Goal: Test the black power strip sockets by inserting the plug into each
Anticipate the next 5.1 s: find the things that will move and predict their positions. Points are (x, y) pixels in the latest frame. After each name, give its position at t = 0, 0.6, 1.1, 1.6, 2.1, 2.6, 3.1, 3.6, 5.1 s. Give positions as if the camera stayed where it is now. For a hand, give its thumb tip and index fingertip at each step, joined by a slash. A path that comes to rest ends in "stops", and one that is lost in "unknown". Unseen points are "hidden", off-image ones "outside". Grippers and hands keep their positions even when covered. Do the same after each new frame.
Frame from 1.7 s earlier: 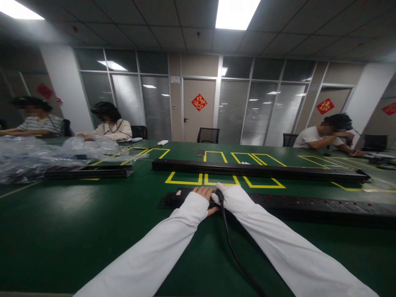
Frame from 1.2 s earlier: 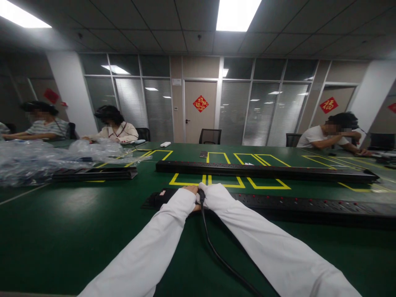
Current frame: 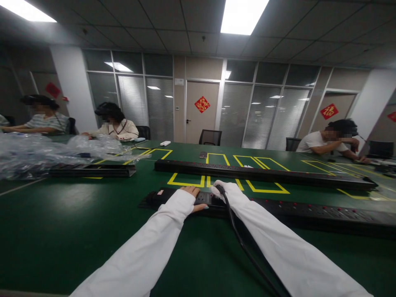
black plug with cable: (221, 190) (214, 198) stops
left hand: (206, 205)/(200, 191) (211, 210)/(210, 188) (211, 211)/(212, 192) stops
right hand: (212, 187)/(215, 189) (209, 197)/(213, 193) (211, 198)/(214, 195) (211, 199)/(215, 196) stops

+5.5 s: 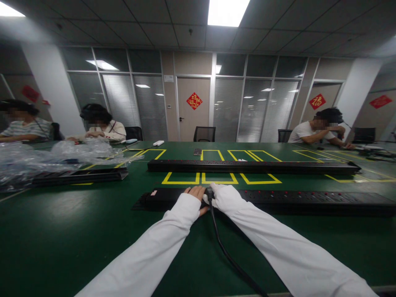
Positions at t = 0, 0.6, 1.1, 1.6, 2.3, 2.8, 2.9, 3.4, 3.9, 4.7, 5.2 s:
black plug with cable: (210, 194) (210, 193) (210, 193) (211, 191) (210, 193) (209, 192) (209, 192) (210, 191) (210, 192) (213, 190) (228, 181)
right hand: (205, 197)/(213, 191) (205, 196)/(211, 190) (204, 195)/(212, 189) (204, 194)/(213, 190) (205, 196)/(209, 189) (205, 197)/(207, 188) (205, 196)/(207, 189) (205, 196)/(207, 189) (205, 196)/(207, 189) (208, 193)/(208, 186) (217, 180)/(220, 184)

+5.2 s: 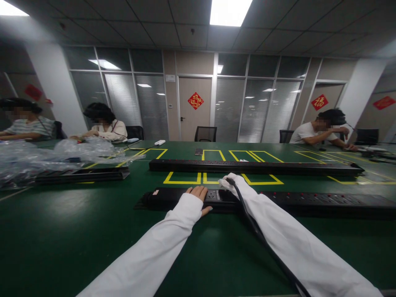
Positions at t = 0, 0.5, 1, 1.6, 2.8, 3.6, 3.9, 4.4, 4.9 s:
black plug with cable: (230, 181) (230, 188) (227, 189) (227, 189) (224, 189) (241, 179) (233, 186) (228, 186) (230, 186)
left hand: (209, 206)/(207, 188) (210, 207)/(208, 188) (209, 206)/(208, 188) (209, 206)/(208, 188) (210, 207)/(208, 188) (210, 205)/(203, 184) (225, 206)/(217, 188) stops
right hand: (219, 181)/(222, 184) (220, 187)/(221, 185) (219, 189)/(220, 187) (220, 193)/(220, 187) (216, 192)/(215, 187) (229, 174)/(224, 180) (224, 182)/(223, 190) (224, 183)/(224, 190) (223, 183)/(226, 192)

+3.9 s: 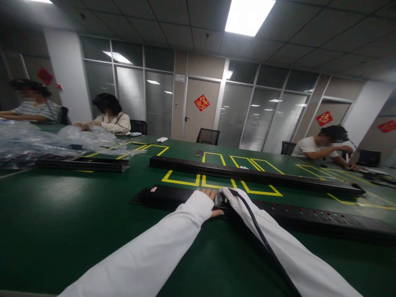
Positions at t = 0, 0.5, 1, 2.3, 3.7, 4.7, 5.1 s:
black plug with cable: (233, 193) (227, 192) (229, 192) (230, 196) (222, 199) (204, 199) (204, 200)
black power strip with red lights: (262, 211) (260, 210) (259, 211) (258, 211) (258, 211) (245, 211) (244, 211)
left hand: (222, 212)/(216, 192) (223, 213)/(215, 194) (223, 212)/(215, 195) (223, 212)/(215, 195) (217, 213)/(214, 192) (202, 212)/(200, 193) (201, 212)/(200, 194)
right hand: (224, 188)/(222, 196) (224, 188)/(222, 196) (223, 188)/(225, 198) (222, 190)/(224, 198) (214, 196)/(221, 196) (199, 198)/(202, 195) (200, 199)/(202, 196)

